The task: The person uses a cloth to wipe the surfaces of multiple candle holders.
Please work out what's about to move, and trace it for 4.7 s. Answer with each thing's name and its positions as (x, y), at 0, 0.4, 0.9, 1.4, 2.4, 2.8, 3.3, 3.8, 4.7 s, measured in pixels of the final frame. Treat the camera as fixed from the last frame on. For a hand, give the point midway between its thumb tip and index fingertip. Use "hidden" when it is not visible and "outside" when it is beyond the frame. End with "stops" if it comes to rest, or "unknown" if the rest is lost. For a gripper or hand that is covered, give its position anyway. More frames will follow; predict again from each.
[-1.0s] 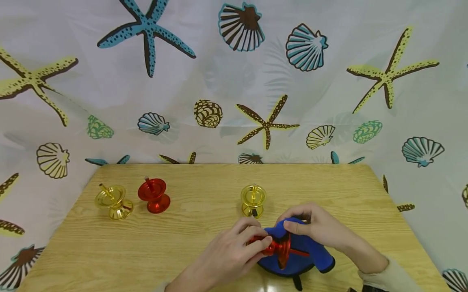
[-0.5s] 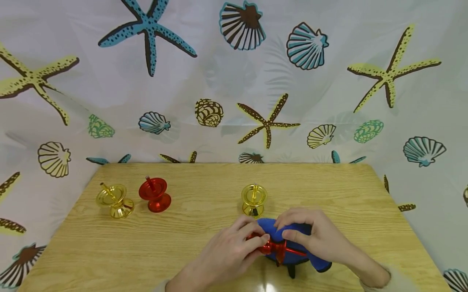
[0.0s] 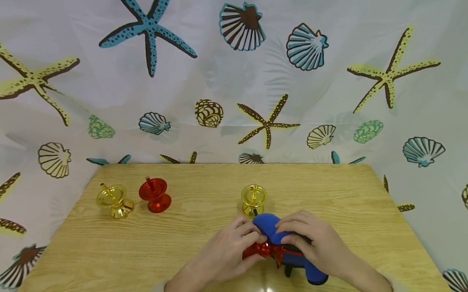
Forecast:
red candle holder: (269, 250) (267, 240) (261, 215) (258, 211) (255, 211) (256, 212) (261, 216) stops
blue cloth with black trim: (288, 247) (301, 246) (287, 237) (279, 238) (277, 229) (278, 234) (282, 242) (283, 245) (281, 239)
left hand: (250, 239) (250, 232) (247, 210) (242, 200) (242, 197) (243, 198) (248, 201) stops
right hand: (262, 226) (277, 204) (276, 199) (269, 200) (258, 212) (260, 214) (263, 209) (266, 212) (265, 213)

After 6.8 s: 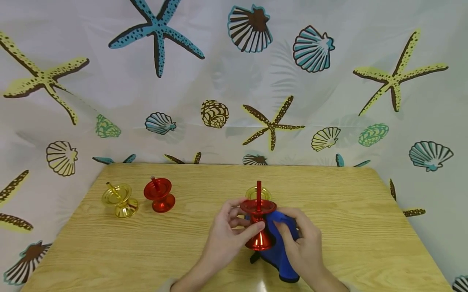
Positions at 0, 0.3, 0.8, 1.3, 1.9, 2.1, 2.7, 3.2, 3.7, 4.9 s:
red candle holder: (258, 217) (260, 217) (256, 217) (255, 214) (232, 211) (218, 205) (212, 200) stops
blue cloth with black trim: (280, 245) (281, 243) (278, 240) (278, 238) (296, 243) (308, 244) stops
left hand: (242, 203) (241, 205) (242, 205) (241, 205) (218, 201) (206, 196) (199, 191) (193, 193) (156, 197) (155, 189)
right hand: (259, 209) (262, 207) (261, 212) (261, 226) (278, 212) (287, 213) (292, 212) stops

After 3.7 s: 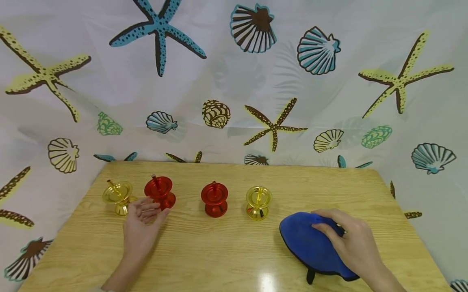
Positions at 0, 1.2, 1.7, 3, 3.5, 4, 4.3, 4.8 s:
red candle holder: (160, 191) (161, 195) (173, 197) (249, 227) (260, 235) (258, 243) (253, 245) (257, 242)
blue cloth with black trim: (312, 244) (311, 247) (313, 244) (290, 245) (297, 256) (286, 235) (279, 233) (284, 262)
left hand: (156, 196) (155, 187) (167, 189) (235, 214) (246, 221) (250, 227) (247, 231) (248, 226)
right hand: (294, 212) (293, 214) (297, 209) (274, 207) (267, 213) (255, 233) (253, 250) (255, 235)

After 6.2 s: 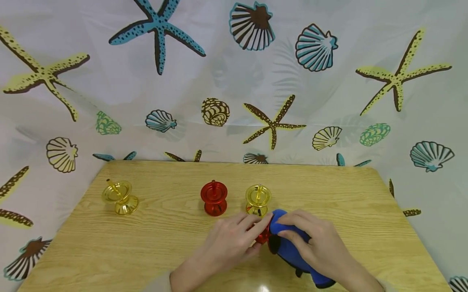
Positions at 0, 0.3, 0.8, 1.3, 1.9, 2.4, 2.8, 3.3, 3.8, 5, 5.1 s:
blue cloth with black trim: (291, 246) (279, 232) (279, 233) (298, 249) (290, 245) (302, 245) (292, 242) (282, 248) (283, 264) (290, 252) (287, 252)
right hand: (261, 222) (256, 230) (259, 235) (277, 228) (260, 230) (283, 208) (270, 221) (261, 232) (256, 226) (276, 227) (269, 231)

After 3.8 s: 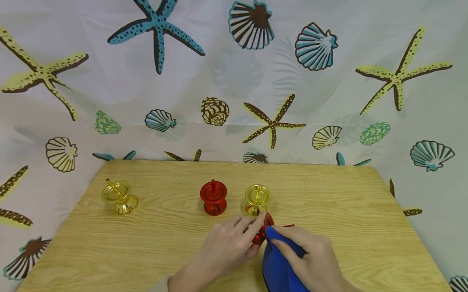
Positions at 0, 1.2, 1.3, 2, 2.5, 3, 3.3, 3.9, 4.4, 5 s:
red candle holder: (263, 232) (260, 238) (259, 238) (261, 236) (256, 234) (257, 235) (258, 236) (256, 234) (249, 219) (255, 219)
blue cloth with black trim: (282, 264) (289, 252) (286, 252) (281, 262) (277, 246) (288, 249) (287, 251) (281, 251) (286, 240) (282, 242)
left hand: (248, 220) (246, 224) (247, 225) (248, 223) (243, 221) (243, 223) (243, 223) (244, 221) (239, 207) (244, 206)
right hand: (256, 226) (275, 227) (269, 231) (256, 226) (259, 233) (277, 219) (277, 218) (261, 228) (274, 213) (263, 213)

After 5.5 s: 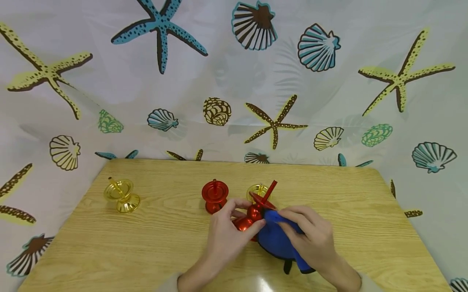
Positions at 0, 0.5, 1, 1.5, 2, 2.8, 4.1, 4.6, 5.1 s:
red candle holder: (255, 213) (252, 218) (253, 213) (255, 213) (253, 212) (252, 217) (271, 236) (271, 240) (263, 236)
blue cloth with black trim: (281, 240) (280, 253) (276, 243) (276, 240) (278, 245) (275, 250) (293, 227) (290, 227) (282, 226)
left hand: (245, 205) (243, 211) (242, 209) (244, 208) (242, 208) (241, 211) (254, 228) stops
right hand: (261, 209) (247, 206) (251, 210) (260, 210) (253, 207) (252, 210) (280, 202) (266, 216) (259, 238)

